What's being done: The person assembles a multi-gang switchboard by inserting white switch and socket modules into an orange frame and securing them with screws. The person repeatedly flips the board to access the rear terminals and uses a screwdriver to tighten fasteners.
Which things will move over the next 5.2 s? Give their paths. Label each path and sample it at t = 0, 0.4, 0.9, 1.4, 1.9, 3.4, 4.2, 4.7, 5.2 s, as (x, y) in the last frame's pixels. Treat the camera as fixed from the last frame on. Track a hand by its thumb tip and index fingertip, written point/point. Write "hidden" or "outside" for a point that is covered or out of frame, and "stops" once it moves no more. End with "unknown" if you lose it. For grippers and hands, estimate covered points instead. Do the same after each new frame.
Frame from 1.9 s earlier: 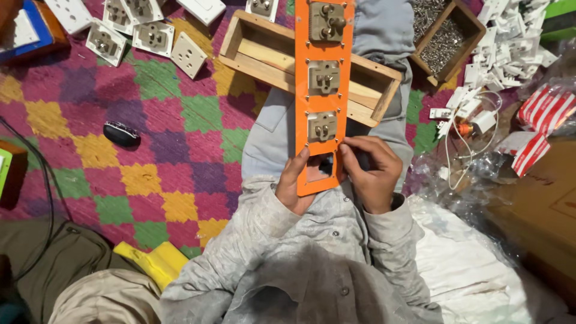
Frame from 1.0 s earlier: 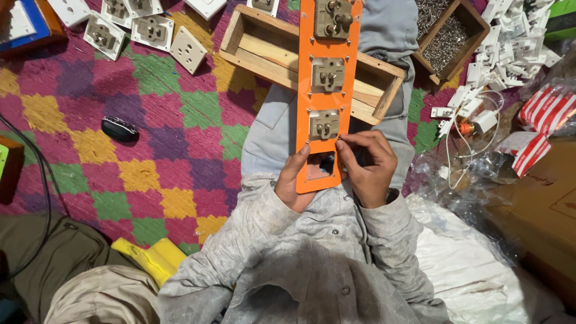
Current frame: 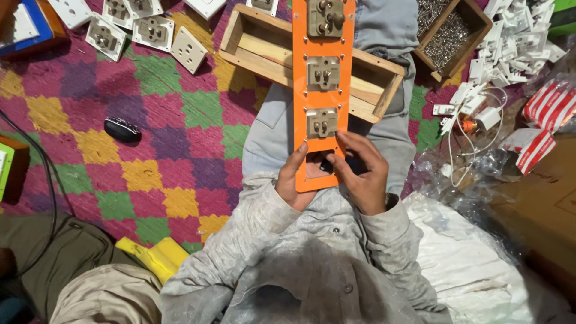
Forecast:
orange switchboard frame: (322, 76) (324, 80) (322, 83) (321, 85) (409, 75) (326, 153) (322, 146) (325, 137) (326, 137)
white switch module: (206, 5) (206, 5) (206, 5) (206, 5) (206, 5) (206, 5) (206, 5) (206, 5) outside
left hand: (302, 146)/(325, 135) (302, 150)/(326, 138) (302, 153)/(325, 141) (308, 159)/(325, 146) (345, 267)/(346, 180) (326, 177)/(330, 164) (318, 172)/(323, 151) (329, 162)/(331, 145) (316, 146)/(318, 125)
right hand: (331, 158)/(342, 143) (332, 160)/(342, 144) (332, 164)/(345, 141) (329, 170)/(351, 154) (378, 226)/(373, 201) outside unknown

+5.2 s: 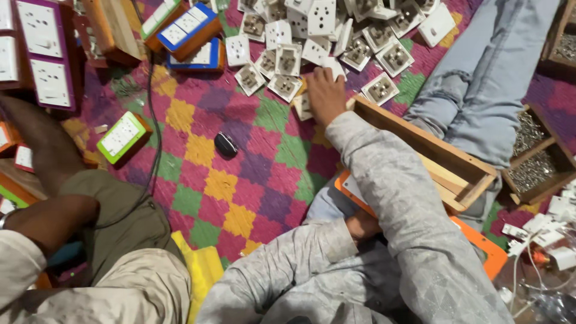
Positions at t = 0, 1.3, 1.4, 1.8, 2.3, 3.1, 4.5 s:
orange switchboard frame: (421, 223) (425, 229) (419, 228) (413, 232) (412, 231) (411, 232) (400, 234)
white switch module: (334, 69) (536, 251) outside (472, 275) (480, 277) (480, 277) (468, 276)
left hand: (410, 228)/(414, 209) (420, 247)/(422, 213) (412, 251)/(417, 226) (409, 254)/(411, 240) (405, 252)/(409, 238) (402, 253)/(408, 237) (390, 258)/(395, 243)
right hand: (304, 87)/(304, 67) outside outside (471, 292)/(476, 293) (454, 291)/(527, 288) (459, 291)/(506, 268) (463, 290)/(486, 268)

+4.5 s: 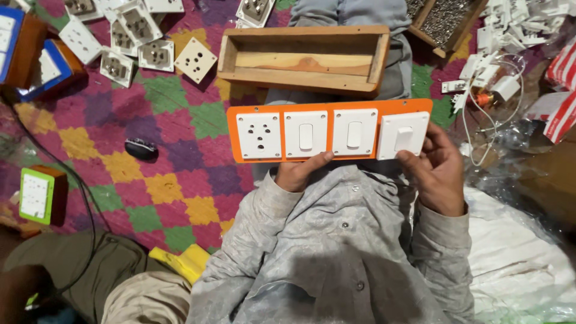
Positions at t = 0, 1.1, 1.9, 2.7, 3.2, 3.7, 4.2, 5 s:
orange switchboard frame: (328, 131) (323, 147) (320, 137) (302, 133) (299, 139) (315, 132) (313, 131) (312, 136)
white switch module: (402, 136) (384, 150) (376, 137) (372, 156) (204, 66) hidden hidden hidden
white switch module: (138, 22) (138, 22) (138, 22) (138, 22) (138, 22) (114, 15) (135, 47) (160, 12)
left hand: (329, 159)/(329, 143) (315, 169)/(321, 154) (305, 168)/(298, 158) (319, 172)/(306, 145) (225, 67)/(231, 62) (167, 14)/outside (97, 38)/(114, 11) (97, 20)/outside
right hand: (401, 152)/(415, 120) (409, 133)/(405, 125) (397, 119)/(401, 109) (369, 164)/(373, 140) (352, 138)/(357, 123) (355, 137)/(355, 128) (352, 141)/(352, 132) (349, 156)/(348, 134)

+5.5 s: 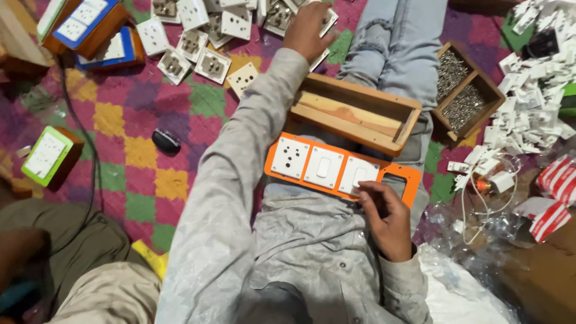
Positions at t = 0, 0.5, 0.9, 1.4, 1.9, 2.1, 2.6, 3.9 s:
white socket module: (322, 18) (320, 4) (305, 53) (393, 226) (417, 219) (406, 207) (395, 211) (391, 193)
left hand: (343, 33)/outside outside (288, 33)/(306, 37) (385, 239)/(381, 189) (350, 248)/(355, 232) (350, 246)/(355, 233) (351, 241)/(354, 231) (361, 214)/(365, 166)
right hand: (363, 194)/(362, 185) (363, 191)/(362, 183) (365, 191)/(363, 180) (369, 235)/(404, 203) (397, 225)/(439, 202) (388, 224)/(423, 190) (399, 224)/(397, 197) (382, 222)/(394, 173)

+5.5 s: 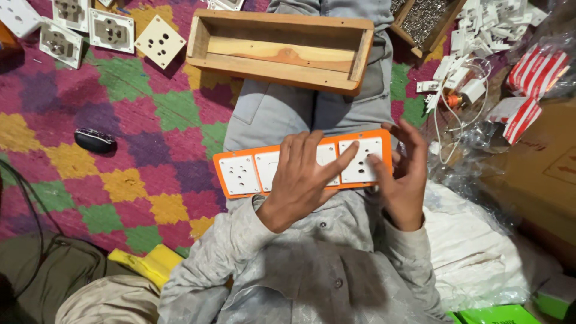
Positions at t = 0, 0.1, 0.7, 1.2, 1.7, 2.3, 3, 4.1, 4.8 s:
orange switchboard frame: (303, 165) (302, 164) (302, 161) (302, 159) (301, 158) (298, 163) (293, 166) (233, 131) (299, 175)
white socket module: (361, 160) (359, 158) (358, 157) (358, 156) (358, 156) (358, 160) (357, 158) (222, 90) (306, 120)
left hand: (338, 186)/(354, 142) (340, 183)/(361, 144) (339, 185)/(354, 149) (341, 180)/(354, 148) (340, 172)/(354, 148) (337, 175)/(355, 154) (332, 174)/(351, 151) (220, 167)/(245, 58) (271, 162)/(338, 109)
right hand: (373, 156)/(398, 126) (413, 128)/(412, 112) outside unknown

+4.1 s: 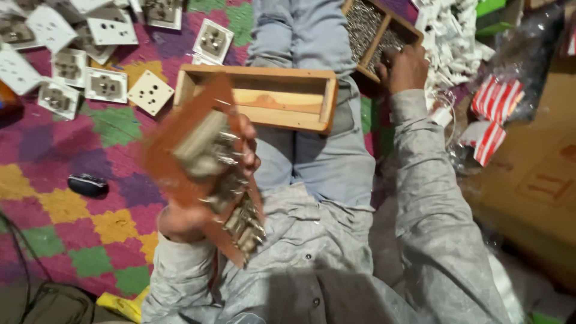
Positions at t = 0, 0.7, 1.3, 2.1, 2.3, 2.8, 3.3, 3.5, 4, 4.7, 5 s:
orange switchboard frame: (216, 176) (281, 209) (294, 221) (293, 222) (292, 222) (293, 221) (295, 224) (295, 224) (295, 224) (295, 218) (312, 178)
white socket module: (203, 144) (282, 160) (304, 182) (307, 183) (304, 183) (304, 180) (309, 184) (309, 185) (310, 186) (306, 172) (303, 123)
left hand: (203, 210)/(224, 114) (253, 200)/(312, 148) (273, 230)/(322, 163) (279, 230)/(326, 157) (272, 230)/(322, 161) (276, 227)/(327, 162) (278, 231)/(325, 161) (280, 231)/(327, 161) (281, 231)/(327, 160) (286, 217)/(315, 136) (307, 183)/(253, 107)
right hand: (382, 63)/(386, 52) (399, 43)/(406, 42) (332, 164)/(342, 156) (327, 159)/(337, 151) (319, 165)/(331, 157) (330, 163)/(331, 165) (343, 165)/(339, 154) (342, 162)/(344, 157) (343, 170)/(348, 159) (346, 168)/(350, 151) (333, 206)/(344, 157)

